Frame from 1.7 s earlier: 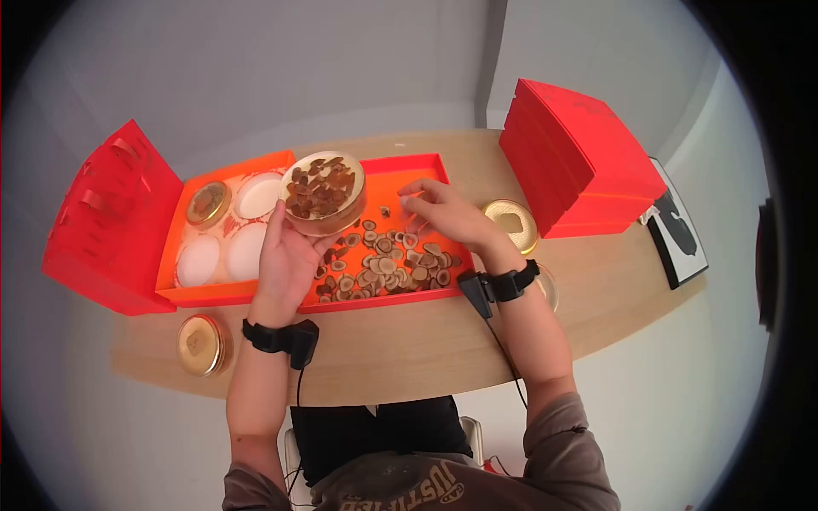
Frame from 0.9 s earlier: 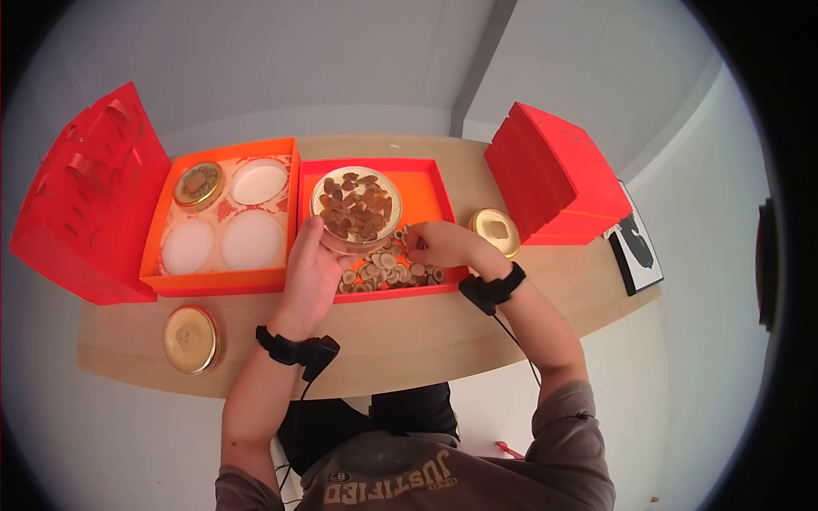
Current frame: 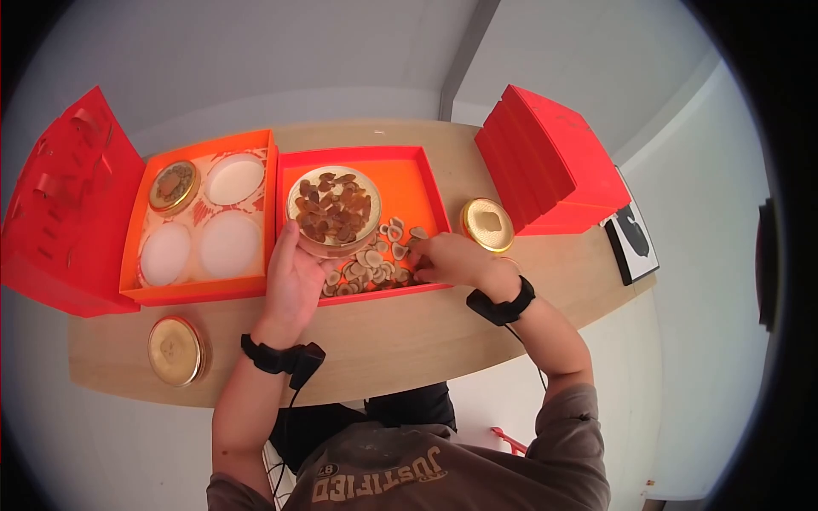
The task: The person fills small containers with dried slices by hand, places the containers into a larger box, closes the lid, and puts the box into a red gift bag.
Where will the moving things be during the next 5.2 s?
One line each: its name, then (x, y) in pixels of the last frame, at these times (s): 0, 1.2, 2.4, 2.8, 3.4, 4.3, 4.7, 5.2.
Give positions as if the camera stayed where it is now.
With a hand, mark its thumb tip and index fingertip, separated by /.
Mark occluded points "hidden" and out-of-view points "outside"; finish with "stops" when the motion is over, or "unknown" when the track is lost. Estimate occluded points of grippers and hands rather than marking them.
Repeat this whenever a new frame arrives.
clear round container of dried slices: (334, 211) (339, 220) (288, 193) (290, 192) (286, 193) (288, 193) (291, 193) (296, 195)
left hand: (289, 219)/(321, 206) (300, 222)/(331, 213) (248, 212)/(274, 186) (246, 212)/(274, 187) (245, 212)/(271, 186) (245, 213)/(275, 187) (248, 214)/(276, 188) (251, 214)/(281, 191)
right hand: (422, 274)/(418, 266) (343, 209)/(345, 208) (319, 285)/(314, 272) (322, 286)/(321, 280) (303, 294)/(302, 280) (298, 293)/(298, 280) (300, 296)/(292, 282) (340, 249)/(345, 240)

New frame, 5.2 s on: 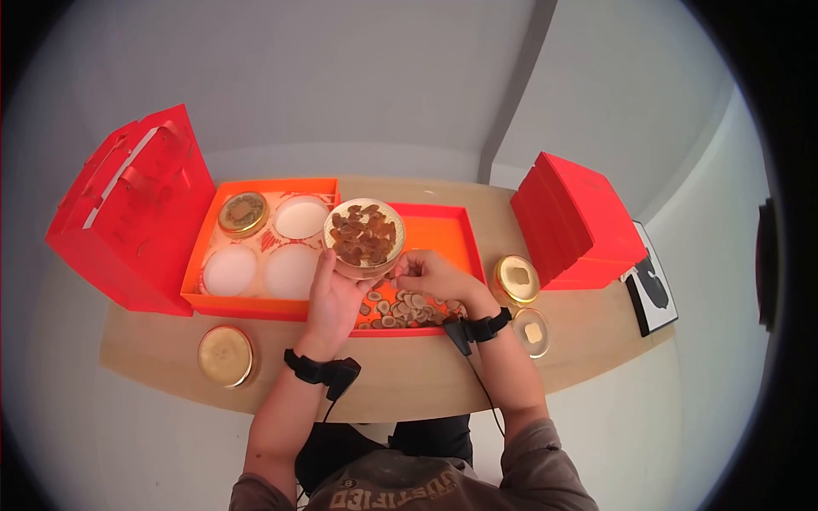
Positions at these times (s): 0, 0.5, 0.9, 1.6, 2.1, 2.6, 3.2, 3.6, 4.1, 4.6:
clear round container of dried slices: (364, 238) (390, 255) (405, 269) (408, 270) (407, 270) (406, 270) (406, 270) (406, 270) (406, 270) (401, 267)
small brown dried slice: (395, 277) (442, 234) (419, 246) (416, 247) hidden hidden hidden hidden hidden hidden
left hand: (327, 247)/(351, 233) (357, 261)/(378, 250) (373, 267)/(395, 260) (373, 267)/(395, 259) unknown
right hand: (392, 287)/(396, 281) (443, 240)/(449, 238) (427, 254)/(435, 250) (425, 250)/(425, 248) (424, 260)/(419, 252) (423, 263)/(414, 255) (426, 265)/(415, 258) (426, 262)/(415, 254) (436, 261)/(425, 252) (435, 271)/(421, 267)

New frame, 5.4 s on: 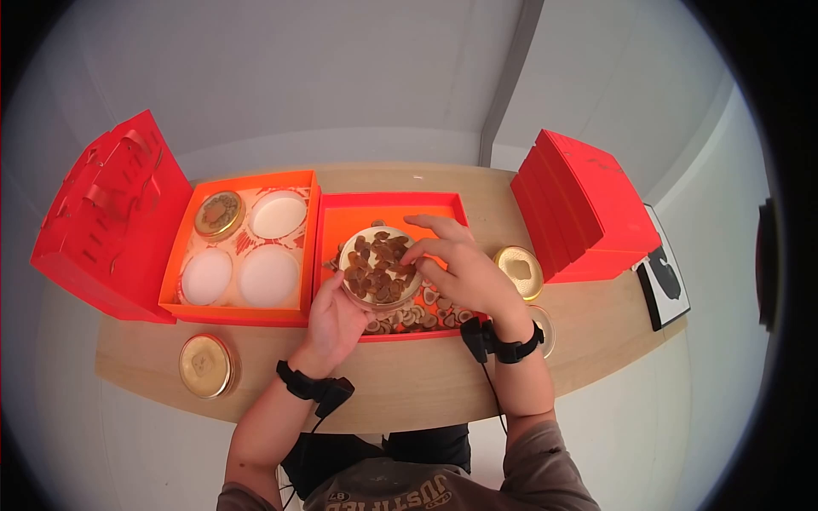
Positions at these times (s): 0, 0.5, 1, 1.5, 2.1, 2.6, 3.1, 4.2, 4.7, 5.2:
clear round container of dried slices: (380, 267) (380, 268) (380, 269) (380, 269) (380, 269) (380, 269) (380, 269) (311, 251) (250, 288) (242, 297)
right hand: (424, 267)/(411, 262) (420, 266)/(407, 258) (410, 268)/(397, 253) (405, 275)/(392, 263) (398, 277)/(385, 258) (391, 287)/(379, 268) (395, 290)/(385, 272) (392, 254)/(387, 241) (355, 269)/(343, 254) (352, 273)/(354, 263)

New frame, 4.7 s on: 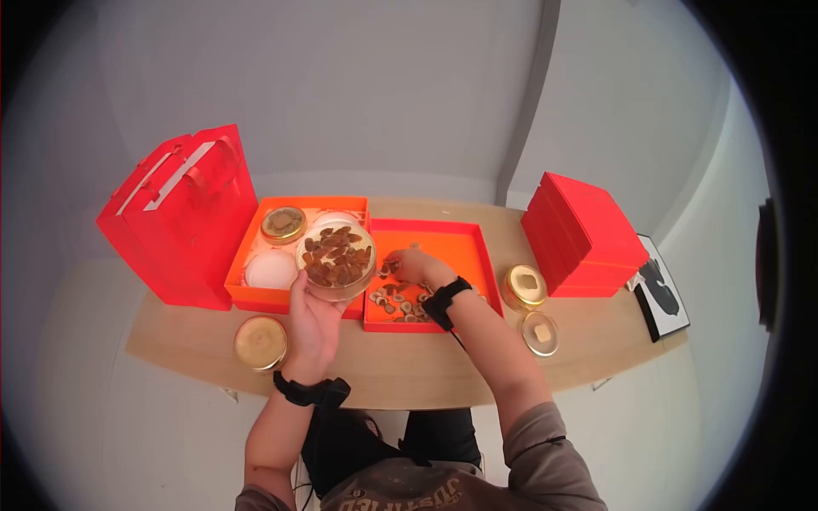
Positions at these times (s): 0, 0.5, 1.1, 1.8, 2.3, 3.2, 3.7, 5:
pinch of brown dried slices: hidden hidden hidden hidden hidden (395, 267) (386, 267) (382, 254)
right hand: (397, 275)/(387, 264) (395, 277)/(395, 271) (385, 271)/(391, 272) (391, 282)/(391, 281) (389, 276)/(384, 280) (389, 256)/(386, 264) (381, 280)/(381, 274) (376, 259)/(383, 256)

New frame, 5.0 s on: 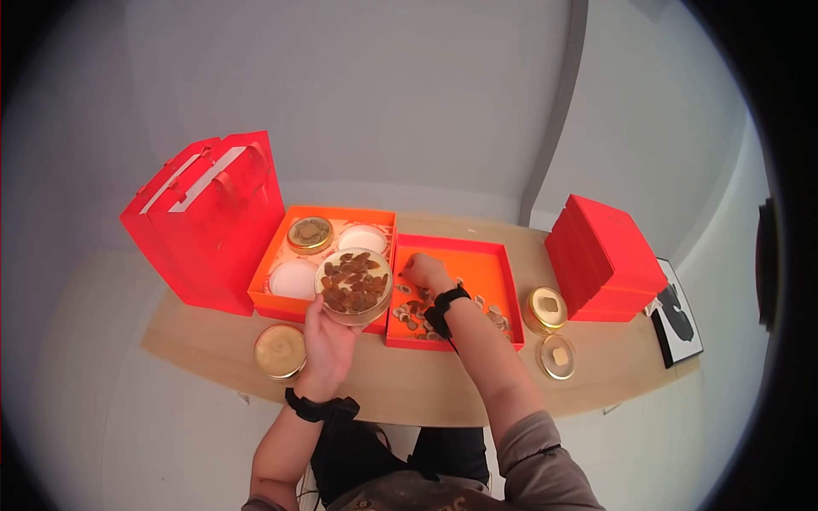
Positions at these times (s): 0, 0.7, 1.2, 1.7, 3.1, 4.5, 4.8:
clear round container of dried slices: (354, 286) (357, 288) (367, 289) (408, 290) (408, 260) (399, 258) (398, 259)
pinch of brown dried slices: (406, 270) (409, 257) (441, 261) (464, 247) hidden hidden hidden
left hand: (317, 294)/(339, 277) (320, 295)/(341, 278) (334, 296)/(354, 278) (375, 291)/(396, 279) (380, 265)/(395, 259) (367, 262)/(387, 252) (368, 262)/(387, 251)
right hand: (401, 274)/(407, 271) (410, 247)/(409, 259) (438, 250)/(437, 258) (462, 242)/(459, 247) (441, 289)/(436, 283) (428, 283)/(428, 277) (429, 283)/(433, 275)

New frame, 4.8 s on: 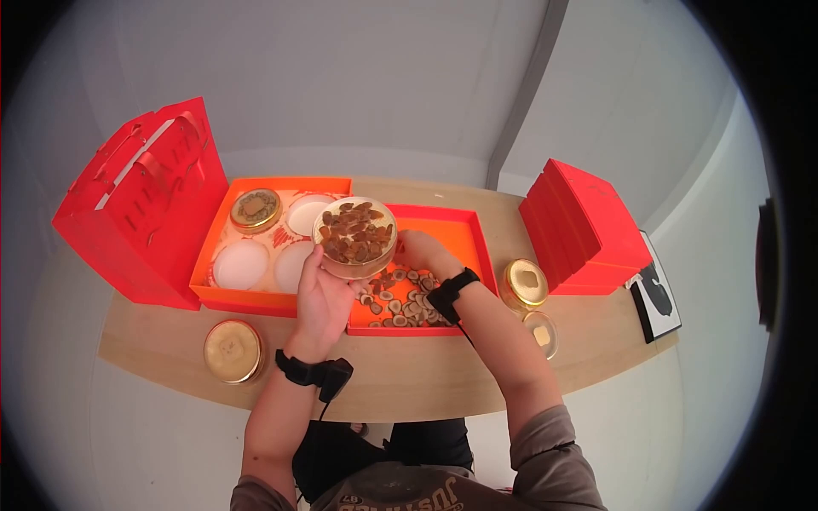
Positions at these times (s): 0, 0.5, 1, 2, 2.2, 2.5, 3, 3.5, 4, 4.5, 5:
clear round container of dried slices: (355, 238) (355, 237) (356, 238) (384, 251) (399, 262) (407, 269) (409, 271) (409, 272) (423, 267) (502, 250) (490, 257)
pinch of brown dried slices: hidden (418, 241) (414, 245) (434, 236) (448, 236) (434, 250) (423, 252) hidden hidden hidden hidden
left hand: (318, 244)/(341, 228) (317, 245)/(342, 228) (317, 245)/(343, 229) (343, 254)/(368, 239) (362, 263)/(386, 252) (374, 270)/(396, 259) (379, 270)/(402, 261) (377, 272)/(400, 262) (394, 269)/(416, 258) (425, 253)/(422, 230) (431, 279)/(430, 270)
right hand: (393, 257)/(397, 248) (417, 246)/(416, 246) (412, 257)/(415, 254) (433, 237)/(436, 241) (450, 233)/(451, 240) (440, 242)/(440, 247) (434, 257)/(429, 254) (442, 244)/(438, 236) (455, 255)/(442, 250) (536, 240)/(521, 237) (523, 244)/(510, 244)

